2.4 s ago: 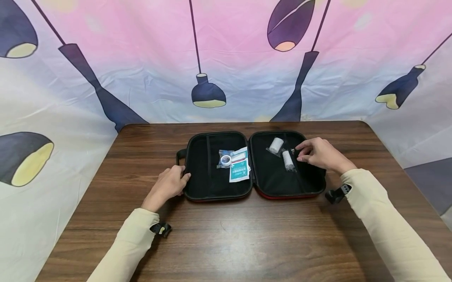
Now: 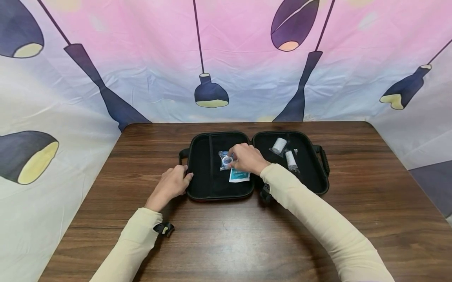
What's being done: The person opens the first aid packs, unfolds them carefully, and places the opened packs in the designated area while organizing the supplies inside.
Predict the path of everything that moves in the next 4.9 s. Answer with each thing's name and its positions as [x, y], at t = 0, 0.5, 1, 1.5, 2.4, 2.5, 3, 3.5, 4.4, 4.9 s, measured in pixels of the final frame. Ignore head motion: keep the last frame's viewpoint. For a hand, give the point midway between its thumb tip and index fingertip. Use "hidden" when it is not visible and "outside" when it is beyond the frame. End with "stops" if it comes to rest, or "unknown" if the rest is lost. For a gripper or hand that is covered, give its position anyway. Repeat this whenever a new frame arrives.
tape roll in clear wrapper: [227, 161] [239, 154] [272, 157] [308, 167] [304, 176] [305, 176] [296, 176] stops
left hand: [183, 170] [183, 170] [184, 170] [183, 169] [183, 170] [183, 170] [184, 169] [185, 171] [222, 164] [227, 166]
right hand: [221, 160] [234, 154] [270, 158] [306, 169] [303, 177] [304, 177] [300, 178] [306, 171] [317, 168] [316, 169]

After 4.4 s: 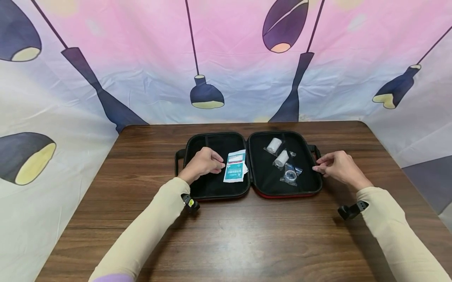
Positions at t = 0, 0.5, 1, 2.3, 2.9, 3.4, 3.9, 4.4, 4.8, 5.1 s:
teal and white packet: [235, 167] [236, 167] [235, 166] [197, 155] [202, 157] [210, 157] [214, 157] [214, 153] stops
left hand: [218, 164] [223, 166] [225, 168] [182, 151] [190, 153] [197, 155] [206, 157] [221, 171] stops

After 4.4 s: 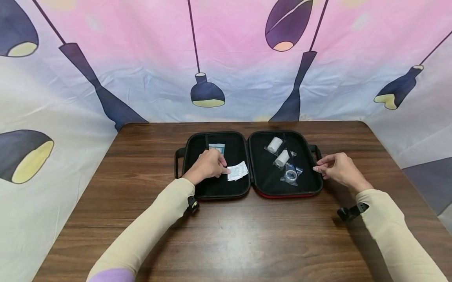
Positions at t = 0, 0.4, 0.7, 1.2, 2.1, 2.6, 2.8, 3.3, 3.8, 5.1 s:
small white wipe sachet: [234, 172] [234, 174] [233, 176] [222, 164] [195, 167] [203, 169] [206, 171] [210, 171] stops
left hand: [222, 170] [223, 172] [223, 170] [211, 156] [182, 160] [190, 163] [192, 165] [198, 163] [218, 165] [229, 173]

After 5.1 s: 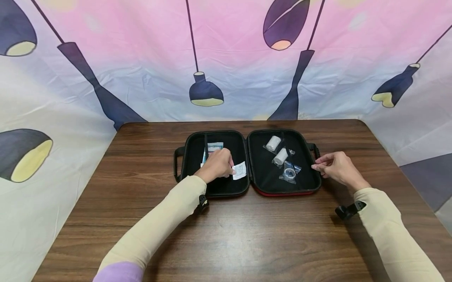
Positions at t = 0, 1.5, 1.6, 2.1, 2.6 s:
small white wipe sachet: [239, 171] [210, 163] [204, 166] [198, 174] [197, 177]
left hand: [228, 172] [196, 157] [191, 160] [184, 167] [184, 169]

